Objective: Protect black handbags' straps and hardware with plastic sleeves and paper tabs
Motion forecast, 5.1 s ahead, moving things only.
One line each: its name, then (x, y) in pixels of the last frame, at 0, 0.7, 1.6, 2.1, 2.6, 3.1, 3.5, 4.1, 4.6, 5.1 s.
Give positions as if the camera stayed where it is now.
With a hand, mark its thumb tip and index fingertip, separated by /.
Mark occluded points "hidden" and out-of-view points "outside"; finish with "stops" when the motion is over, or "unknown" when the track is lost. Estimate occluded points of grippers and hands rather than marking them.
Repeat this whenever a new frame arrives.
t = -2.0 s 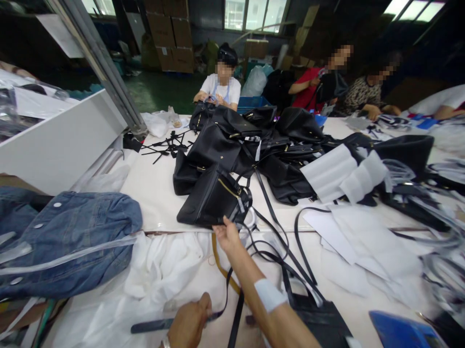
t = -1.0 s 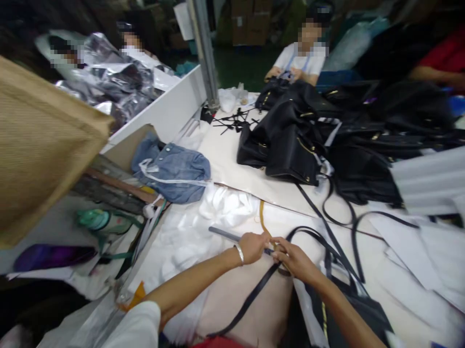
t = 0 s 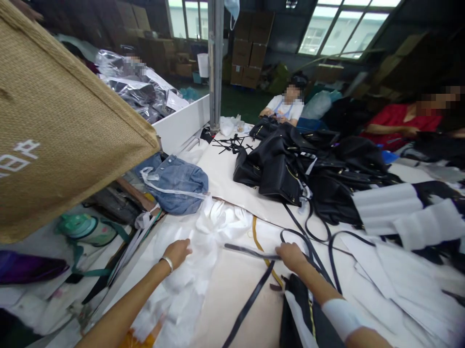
black handbag with wrapped hardware: (309, 317) outside outside outside outside outside outside stops
clear plastic strap sleeve: (248, 251) (239, 248) stops
clear plastic strap sleeve: hidden (215, 280) (230, 293) (186, 305) (227, 318) (221, 307) (203, 291) (211, 293) stops
left hand: (190, 249)/(190, 248) (205, 264)/(191, 276) (228, 267)/(220, 246) (220, 245)/(217, 230) (225, 314)/(219, 317) (225, 316)/(220, 312) (213, 296)/(207, 298) (212, 301)/(208, 301) stops
right hand: (285, 253)/(281, 255) (235, 289)/(235, 303) (238, 305)/(239, 312) outside (237, 320)/(238, 329) (229, 306)/(228, 320) outside (240, 307)/(235, 304) (237, 312)/(232, 307) (240, 312)/(235, 308)

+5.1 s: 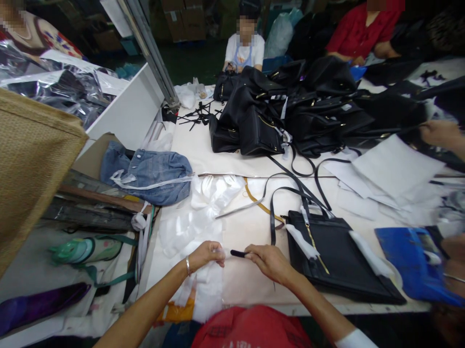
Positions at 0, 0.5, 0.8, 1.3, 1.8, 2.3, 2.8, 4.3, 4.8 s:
black handbag with wrapped hardware: (336, 256) (337, 255) (337, 257) (336, 257) (337, 257) (330, 253) (326, 247) (325, 244) (332, 255)
clear plastic strap sleeve: (238, 210) (238, 210) (238, 210) (238, 210) (238, 210) (238, 210) hidden (221, 270) (242, 274)
clear plastic strap sleeve: (223, 252) (227, 255) (232, 255) (231, 254) (235, 241) (228, 223) (234, 213) (228, 255) (246, 261)
left hand: (226, 257)/(224, 259) (230, 260)/(227, 257) (231, 251)/(232, 257) (234, 250)/(231, 254) (237, 235)/(237, 242) (256, 218)/(256, 222) (262, 197)/(263, 198) (224, 204)/(213, 191) (226, 203)/(212, 190)
right hand: (250, 256)/(246, 255) (247, 257)/(244, 257) (246, 256)/(245, 249) (248, 250)/(248, 246) (257, 236)/(255, 236) (265, 224)/(264, 224) (265, 198)/(263, 196) (246, 301)/(252, 300) unknown

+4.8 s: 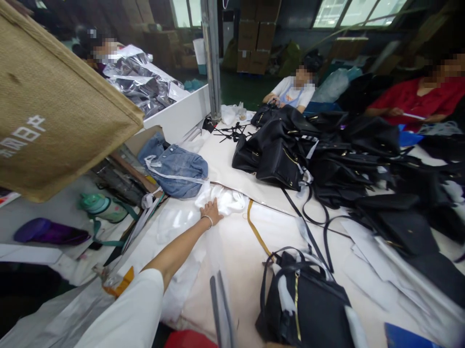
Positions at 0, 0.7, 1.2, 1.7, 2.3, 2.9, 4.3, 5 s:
black handbag with wrapped hardware: (317, 325) outside outside outside outside outside (337, 335) (347, 336)
clear plastic strap sleeve: (209, 288) (251, 322) outside hidden hidden hidden hidden hidden
clear plastic strap sleeve: (220, 280) (256, 323) outside outside (249, 334) (251, 309) (256, 303) (283, 281)
left hand: (224, 215)/(216, 198) (249, 248)/(250, 238) outside outside (254, 319)/(246, 320) (253, 295)/(248, 301) (261, 288)/(258, 295) (283, 269)/(281, 276)

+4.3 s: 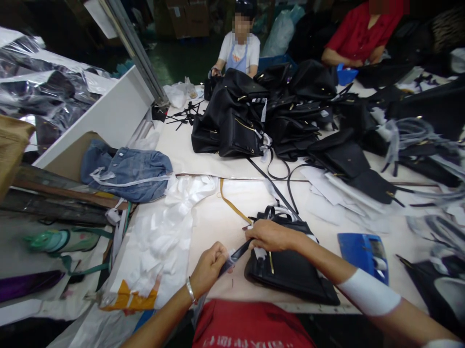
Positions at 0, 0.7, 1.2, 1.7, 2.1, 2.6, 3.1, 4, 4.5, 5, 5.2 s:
black handbag with wrapped hardware: (289, 261) (300, 258) (302, 252) (298, 254) (301, 250) (303, 251) (300, 249) (302, 247) (297, 250) (297, 250) (301, 245)
clear plastic strap sleeve: (226, 265) (245, 240) (253, 220) (248, 230) (243, 238) (248, 242) (250, 243) (244, 241) (239, 242) stops
left hand: (228, 252)/(228, 259) (246, 229)/(246, 236) (261, 209)/(257, 214) unknown
right hand: (251, 248)/(250, 245) (264, 232)/(260, 228) (272, 215)/(270, 214) (273, 214)/(270, 213) (280, 211)/(277, 207) (283, 210)/(281, 212) (286, 211)/(284, 212) (273, 208)/(267, 209) (271, 210)/(265, 210) (270, 209)/(267, 210) (278, 206)/(275, 206)

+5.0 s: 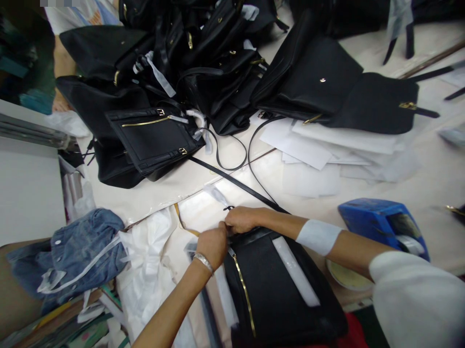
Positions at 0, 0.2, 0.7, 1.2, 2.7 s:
black handbag with wrapped hardware: (280, 288) (282, 289) (281, 289) (281, 288) (258, 280)
clear plastic strap sleeve: (207, 309) (207, 312) (207, 311) (208, 310) (187, 343)
left hand: (222, 234)/(222, 231) (223, 233)/(221, 232) (227, 231)/(224, 230) (231, 227)/(227, 226) (231, 246)/(217, 214)
right hand: (232, 233)/(233, 232) (236, 233)/(235, 231) (241, 234)/(244, 233) (243, 228)/(244, 225) (233, 238)/(224, 233)

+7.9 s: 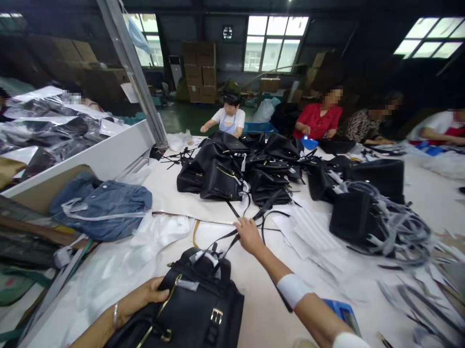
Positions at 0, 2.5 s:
black handbag with open flap: (195, 309) (211, 331)
left hand: (173, 293)/(185, 287) (207, 298)/(205, 298)
right hand: (240, 234)/(236, 227) (261, 175)/(262, 172)

